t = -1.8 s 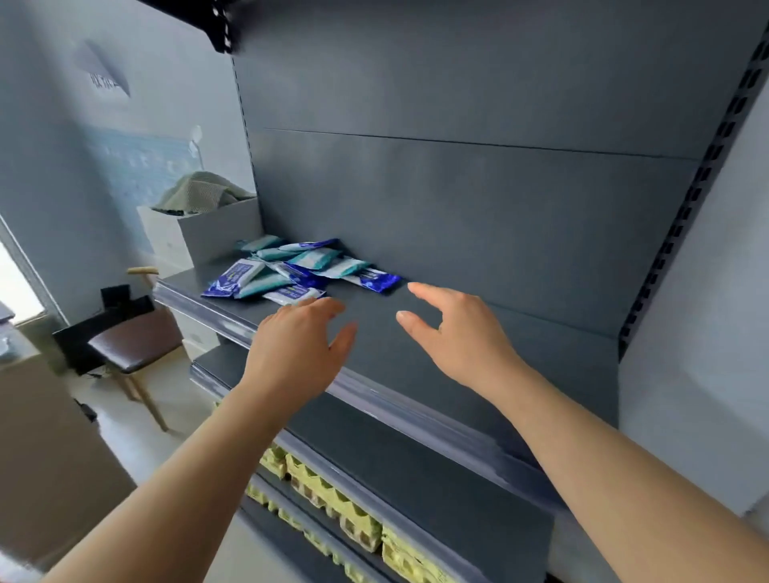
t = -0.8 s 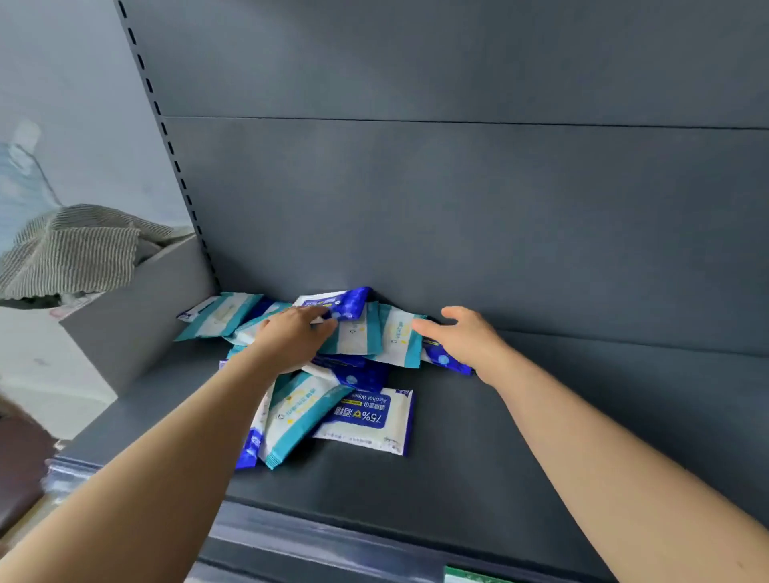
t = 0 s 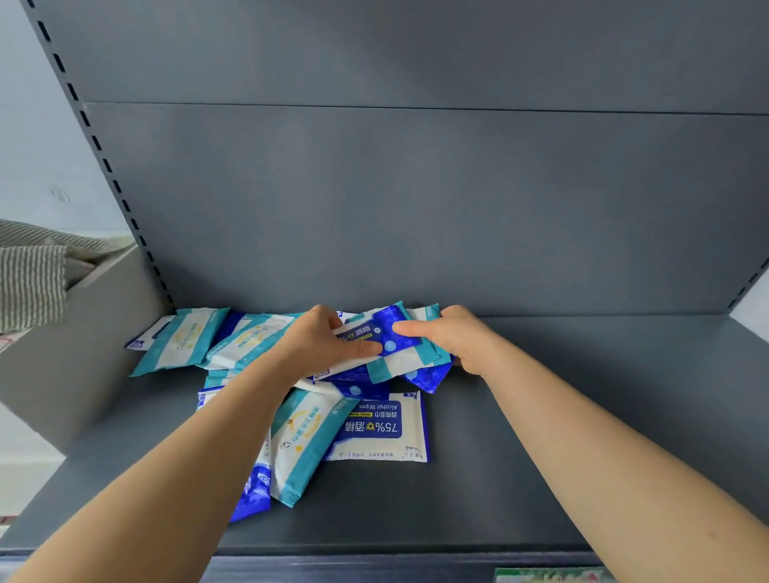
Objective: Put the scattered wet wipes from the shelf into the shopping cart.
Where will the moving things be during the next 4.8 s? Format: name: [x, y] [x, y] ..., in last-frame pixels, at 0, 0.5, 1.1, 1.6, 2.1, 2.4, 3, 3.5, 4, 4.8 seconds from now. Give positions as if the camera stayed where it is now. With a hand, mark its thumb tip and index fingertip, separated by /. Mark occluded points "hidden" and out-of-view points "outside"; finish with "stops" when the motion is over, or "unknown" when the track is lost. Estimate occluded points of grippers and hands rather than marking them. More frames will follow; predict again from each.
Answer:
bunch of blue and teal wipe packs: [387, 343] [420, 350] [434, 341] [431, 383] [552, 352] outside outside outside outside outside
left hand: [381, 346]/[341, 339] [372, 350]/[372, 360] [405, 323]/[392, 329] [399, 361]/[383, 369] [512, 322]/[496, 313] outside/[753, 349] outside outside outside outside/[767, 473]
right hand: [392, 331]/[415, 330] [445, 344]/[446, 335] [460, 342]/[457, 332] [457, 374]/[451, 360] [584, 345]/[575, 326] outside outside outside outside outside

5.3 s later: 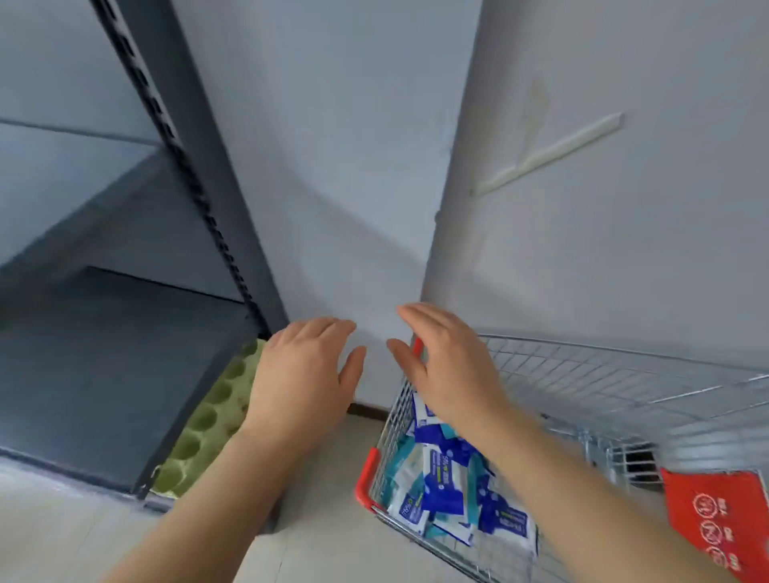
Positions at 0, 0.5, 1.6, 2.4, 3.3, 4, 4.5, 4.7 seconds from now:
left hand: [358, 352]/[348, 335] outside outside outside outside outside outside outside
right hand: [391, 342]/[402, 322] outside outside outside outside outside outside outside

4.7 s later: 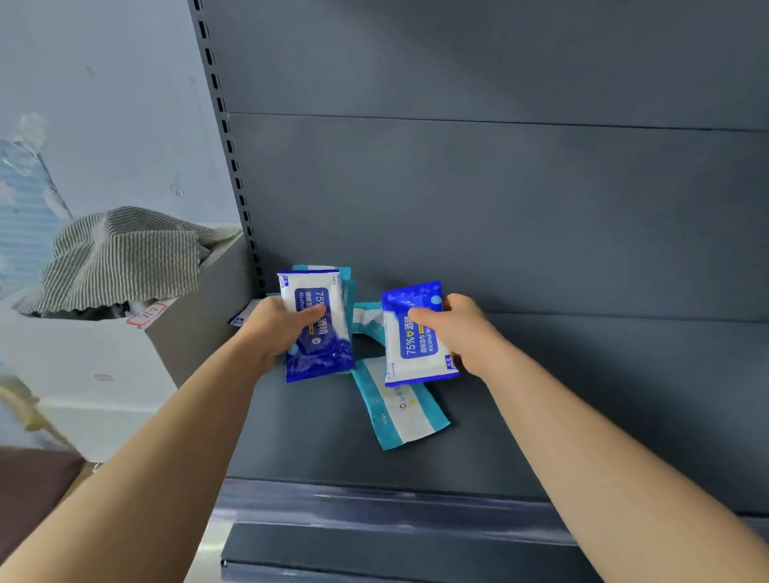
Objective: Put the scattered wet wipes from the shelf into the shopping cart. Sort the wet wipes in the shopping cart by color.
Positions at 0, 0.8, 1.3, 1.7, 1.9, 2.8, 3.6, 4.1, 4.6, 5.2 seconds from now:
blue alcohol wipes pack: [315, 325] [294, 338] [286, 321] [305, 337] [322, 352] outside outside outside outside outside
blue alcohol wipes pack: [417, 333] [392, 356] [370, 313] [359, 319] [378, 331] outside outside outside outside outside
teal and white wipes pack: [400, 409] [400, 409] [365, 359] [369, 366] [394, 386] outside outside outside outside hidden
left hand: [326, 305]/[317, 316] [304, 323]/[289, 329] [293, 302]/[284, 309] [316, 318]/[300, 318] [335, 334]/[324, 327] outside outside outside outside outside
right hand: [407, 311]/[426, 314] [374, 336]/[399, 326] [364, 292]/[393, 297] [344, 299]/[368, 301] [360, 308]/[382, 306] outside outside outside outside outside

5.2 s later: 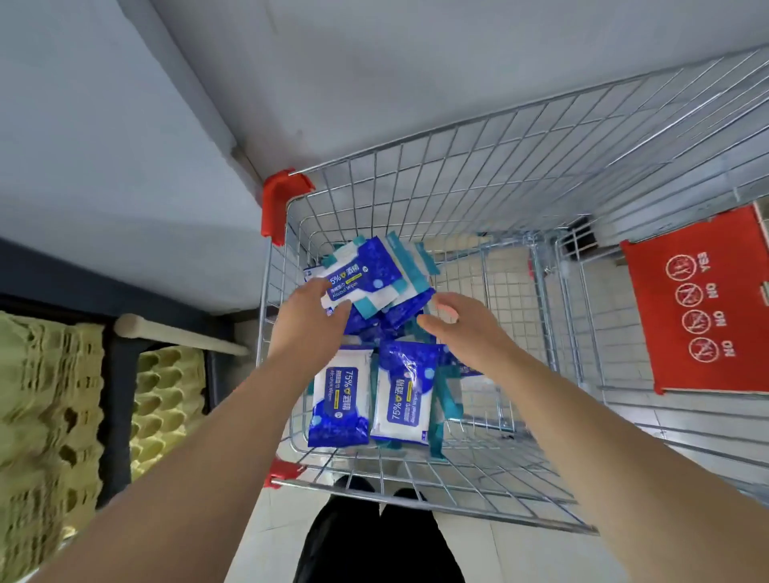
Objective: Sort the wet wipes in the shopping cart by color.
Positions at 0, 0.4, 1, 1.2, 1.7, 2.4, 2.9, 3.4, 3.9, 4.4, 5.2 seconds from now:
blue alcohol wipes pack: hidden [372, 266] [389, 263] [417, 263] [418, 263] [536, 269] [546, 271] stops
pair of teal wipe packs: hidden [398, 271] [398, 271] [355, 258] [360, 255] [465, 275] [499, 297] [517, 385] [532, 406] stops
blue alcohol wipes pack: [472, 362] [472, 362] [472, 362] [472, 362] [472, 362] [472, 362] [472, 362] [480, 366] [504, 334] [526, 251] [517, 258]
left hand: [346, 296]/[332, 281] [365, 282]/[348, 263] [368, 244]/[373, 253] [358, 262]/[335, 259] [369, 270]/[356, 261] [472, 288]/[462, 272] [500, 311]/[496, 290] [478, 363]/[477, 335] [506, 317]/[502, 312] [502, 268]/[494, 245] [498, 309]/[492, 295]
right hand: [421, 314]/[430, 293] [411, 269]/[416, 256] [408, 260]/[408, 261] [433, 260]/[431, 259] [432, 254]/[426, 262] [547, 275]/[549, 262] [531, 274]/[535, 260] [550, 365]/[543, 355] [534, 323]/[527, 311] [556, 277]/[554, 274] [529, 301]/[520, 295]

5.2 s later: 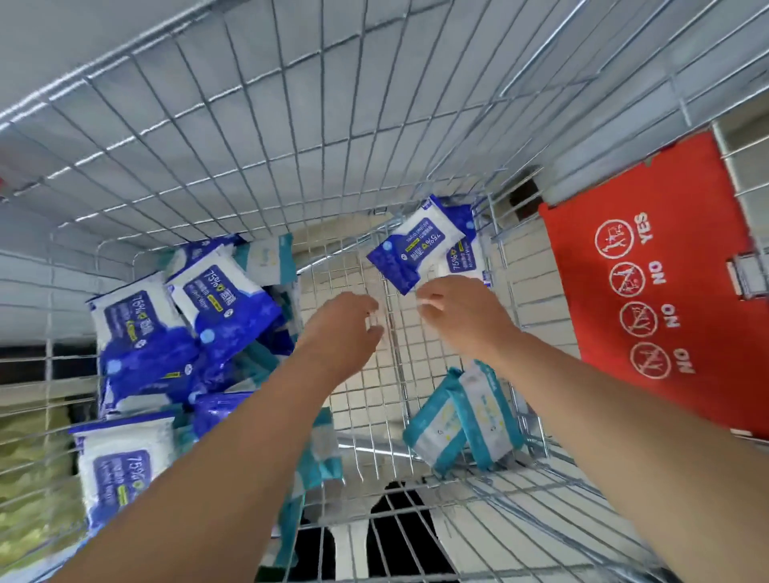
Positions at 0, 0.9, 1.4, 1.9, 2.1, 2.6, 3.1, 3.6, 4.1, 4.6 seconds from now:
bunch of blue wipe packs: [180, 315] [184, 301] [171, 283] [182, 280] [183, 274] [318, 254] [408, 246] stops
teal and white wipes pack: hidden hidden hidden hidden hidden [159, 286] [159, 286] [159, 286] [187, 275] [185, 280]
left hand: [381, 319]/[379, 298] [138, 313]/[116, 288] [147, 285]/[135, 279] [170, 272]/[150, 268] [161, 258]/[138, 245] [294, 261]/[299, 212] [388, 257]/[389, 233] [231, 260]/[225, 251] [178, 283]/[155, 273] [198, 294]/[179, 282]
right hand: [423, 301]/[416, 292] [223, 306]/[216, 267] [233, 263]/[229, 245] [206, 267]/[211, 276] [194, 265]/[202, 263] [341, 247]/[340, 248] [435, 248]/[435, 240] [309, 252]/[314, 233] [268, 282]/[281, 248] [255, 295]/[263, 243]

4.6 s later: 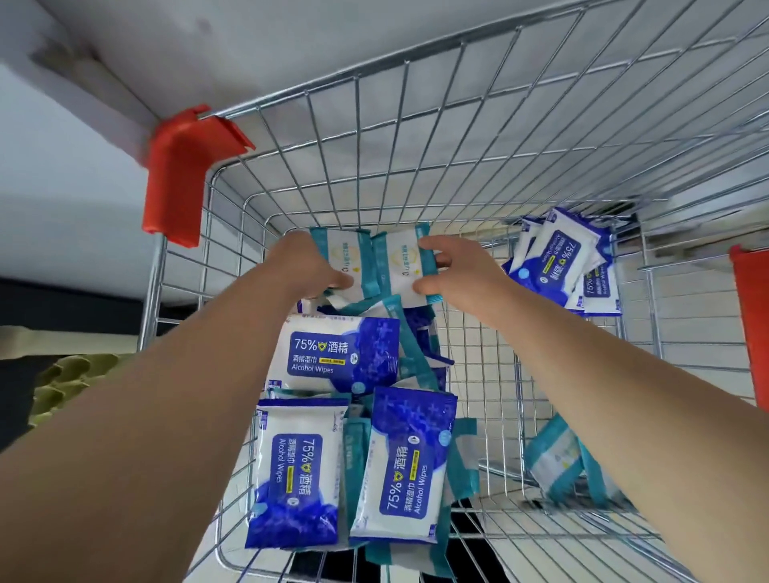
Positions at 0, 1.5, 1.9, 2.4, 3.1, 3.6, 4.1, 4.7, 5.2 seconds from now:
blue alcohol wipes pack: [297, 474] [297, 474] [297, 474] [297, 474] [299, 472] [321, 398] [348, 339] [570, 284] [579, 268]
blue alcohol wipes pack: [405, 465] [405, 465] [405, 465] [405, 465] [402, 452] [415, 326] [436, 297] [615, 248] [619, 240]
teal and white wipes pack: [345, 264] [551, 396] [552, 434] [524, 421] stops
teal and white wipes pack: [406, 266] [600, 429] [596, 466] [585, 475] stops
blue alcohol wipes pack: [334, 353] [334, 353] [334, 353] [334, 353] [334, 353] [334, 353] [311, 354] [548, 231] [548, 223]
left hand: [354, 281]/[329, 265] [557, 420]/[544, 381] [550, 433]/[530, 403] [405, 360]/[398, 338] [312, 440]/[310, 393] [329, 356]/[316, 321] [335, 290]/[313, 279] [528, 265]/[514, 251] [546, 264]/[511, 252]
right hand: [414, 292]/[418, 239] [632, 428]/[617, 370] [619, 424]/[613, 409] [487, 351]/[478, 314] [408, 400]/[420, 388] [441, 305]/[453, 289] [438, 303]/[450, 284] [598, 291]/[598, 263] [602, 275]/[612, 238]

